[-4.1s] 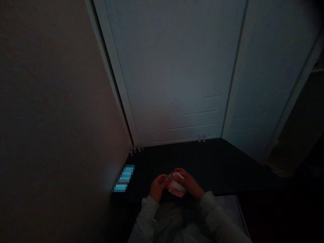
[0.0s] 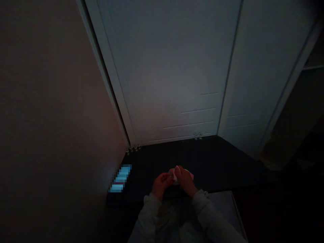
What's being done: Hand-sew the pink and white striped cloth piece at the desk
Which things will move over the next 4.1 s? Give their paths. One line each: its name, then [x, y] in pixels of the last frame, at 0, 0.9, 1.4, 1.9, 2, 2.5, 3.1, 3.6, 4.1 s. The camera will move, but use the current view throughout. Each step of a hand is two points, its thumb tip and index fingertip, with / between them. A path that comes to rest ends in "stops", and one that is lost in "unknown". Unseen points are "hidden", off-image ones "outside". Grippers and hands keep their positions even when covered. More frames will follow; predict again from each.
left hand: [171, 178]/[170, 175] [164, 176]/[165, 174] [163, 177]/[164, 173] [162, 173]/[165, 173] [162, 173]/[166, 174] [164, 175]/[166, 175] stops
right hand: [177, 168]/[175, 174] [172, 178]/[173, 179] [173, 179]/[171, 178] [173, 178]/[175, 180] [174, 178]/[175, 180] [174, 179]/[172, 178] [174, 180]/[171, 181] stops

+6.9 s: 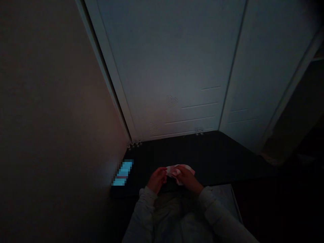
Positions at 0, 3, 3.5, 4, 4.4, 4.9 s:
small clear clip: [169, 171] [166, 168] [166, 167] [165, 165] [167, 165] [168, 166]
right hand: [174, 173]/[173, 173] [174, 170]/[172, 170] [175, 170]/[173, 172] [175, 166]/[174, 169] [174, 167]/[171, 167] [173, 169]/[171, 169]

